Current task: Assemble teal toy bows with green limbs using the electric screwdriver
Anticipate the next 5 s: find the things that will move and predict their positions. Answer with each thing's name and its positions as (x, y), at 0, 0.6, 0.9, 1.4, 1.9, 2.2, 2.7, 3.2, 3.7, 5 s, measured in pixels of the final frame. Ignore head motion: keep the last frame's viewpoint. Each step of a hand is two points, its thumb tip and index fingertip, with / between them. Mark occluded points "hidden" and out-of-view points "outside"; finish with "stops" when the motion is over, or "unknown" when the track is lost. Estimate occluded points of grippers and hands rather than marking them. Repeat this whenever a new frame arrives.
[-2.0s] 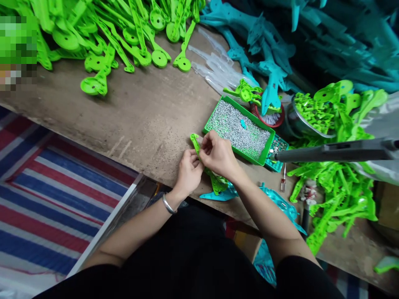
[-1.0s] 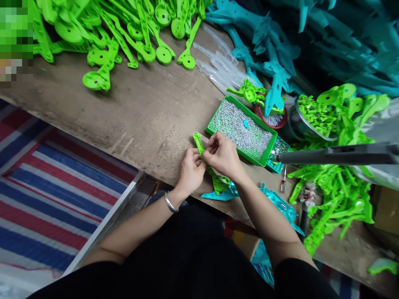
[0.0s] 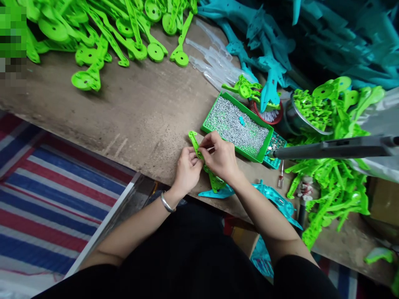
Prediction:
green bow limb half, ribbed inside: (198, 149) (195, 149) (196, 154) (200, 158) (198, 157) (198, 158) stops
left hand: (204, 158)/(199, 150) (204, 158)/(198, 151) (207, 159)/(197, 152) (210, 163)/(199, 152) (215, 171)/(196, 146) (214, 172)/(190, 139) (217, 172)/(197, 139) (219, 186)/(223, 166) (224, 197)/(232, 181) (223, 196)/(234, 183)
right hand: (203, 150)/(201, 146) (203, 158)/(197, 157) (205, 155)/(199, 152) (213, 180)/(212, 172) (216, 181)/(211, 178) (222, 180)/(217, 180) (221, 186)/(216, 184) (228, 185)/(222, 184) (233, 182)/(229, 183) (246, 187)/(237, 186)

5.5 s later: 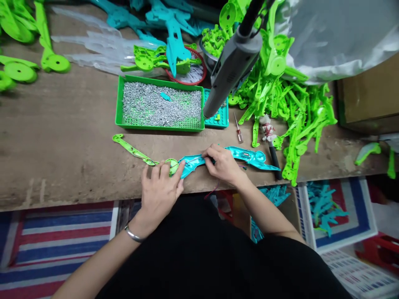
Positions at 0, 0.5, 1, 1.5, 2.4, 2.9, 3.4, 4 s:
translucent plastic blade insert: hidden hidden (101, 76) (73, 154) (135, 163) (139, 162) (139, 163) (142, 166)
left hand: (178, 178)/(184, 162) (129, 120)/(130, 113) (103, 91)/(96, 82) (51, 168)/(55, 164) (140, 161)/(125, 151) (148, 164)/(119, 144) (149, 164)/(118, 143) (147, 164)/(126, 144)
right hand: (207, 157)/(203, 159) (210, 159)/(204, 160) (211, 154)/(208, 152) (162, 176)/(146, 156) (171, 165)/(165, 158) (166, 170)/(160, 163) stops

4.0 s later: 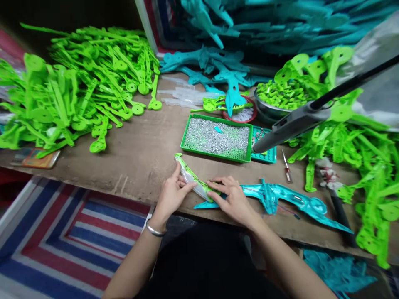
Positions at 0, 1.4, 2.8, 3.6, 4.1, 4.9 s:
translucent plastic blade insert: (191, 183) (194, 186) (185, 178) (186, 175) (184, 174) (187, 178)
left hand: (196, 182)/(181, 161) (167, 103)/(162, 95) (171, 153)/(171, 146) (179, 154)/(177, 148) (181, 153)/(177, 154) (210, 192)/(200, 180)
right hand: (209, 192)/(204, 183) (211, 188)/(208, 183) (195, 184)/(192, 179) (187, 185)/(189, 167) (186, 180)/(188, 169) (189, 178)/(186, 177)

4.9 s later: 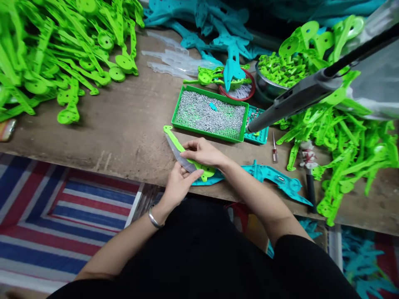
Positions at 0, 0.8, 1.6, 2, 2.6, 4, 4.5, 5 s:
green bow limb cover, smooth: (181, 149) (187, 153) (189, 152) (190, 153) (190, 153) (188, 151) stops
grey electric screwdriver: (294, 100) (294, 100) (294, 100) (294, 100) (294, 100) (296, 100) (279, 88) (253, 86)
left hand: (201, 169)/(192, 159) (210, 177)/(196, 162) (198, 180)/(183, 160) (197, 175)/(188, 159) (196, 175)/(185, 159) (207, 183)/(196, 154) (208, 181)/(200, 156) (207, 180)/(200, 156)
right hand: (180, 156)/(177, 155) (197, 153)/(198, 156) (187, 141)/(188, 130) (191, 126)/(200, 111) (190, 127)/(202, 114) (251, 124)/(276, 104) (235, 94)/(244, 85) (222, 87)/(227, 88)

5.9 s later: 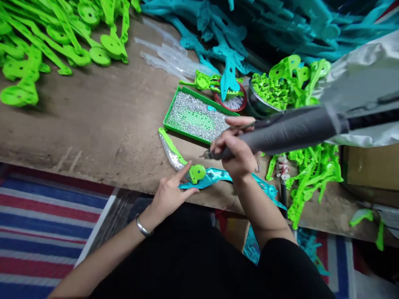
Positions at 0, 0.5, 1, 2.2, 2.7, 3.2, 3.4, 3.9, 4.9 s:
grey electric screwdriver: (284, 133) (253, 163) hidden (241, 91) (248, 117) (212, 129) (200, 133) (227, 81) (186, 94)
left hand: (196, 189)/(191, 162) (197, 189)/(191, 162) (194, 187)/(191, 162) (199, 187)/(192, 160) (197, 188)/(192, 161) (196, 187)/(193, 176) (196, 188)/(193, 174) (197, 189)/(192, 161) (197, 192)/(192, 163)
right hand: (229, 133)/(230, 121) (210, 169)/(213, 157) unknown

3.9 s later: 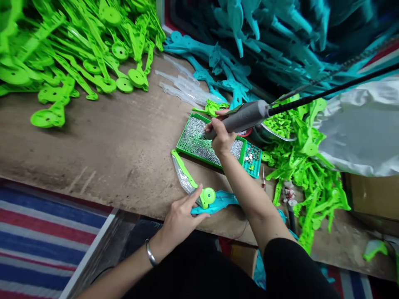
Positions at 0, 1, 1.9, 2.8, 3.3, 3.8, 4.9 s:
translucent plastic blade insert: (183, 179) (183, 179) (183, 179) (168, 181) (156, 183) (153, 182) (136, 174)
green bow limb cover, smooth: (190, 177) (190, 177) (190, 177) (186, 194) (164, 180) (162, 179) (146, 170)
teal toy bow body: hidden hidden (271, 211) (257, 211) (250, 210) (252, 211) (225, 211)
grey electric screwdriver: (243, 117) (210, 133) (275, 155) (283, 157) stops
green bow limb half, ribbed inside: hidden hidden hidden hidden hidden (298, 215) (256, 206)
left hand: (206, 214)/(203, 185) (206, 218)/(202, 187) (206, 212)/(202, 187) (194, 202)/(199, 178) (184, 204)/(194, 180) (197, 199)/(198, 179) (178, 194)/(181, 180)
right hand: (215, 115)/(214, 116) (176, 137)/(180, 128) (225, 162)/(223, 146) (269, 188)/(270, 172) (306, 205)/(312, 203) (322, 205)/(309, 202) (254, 213)/(261, 226)

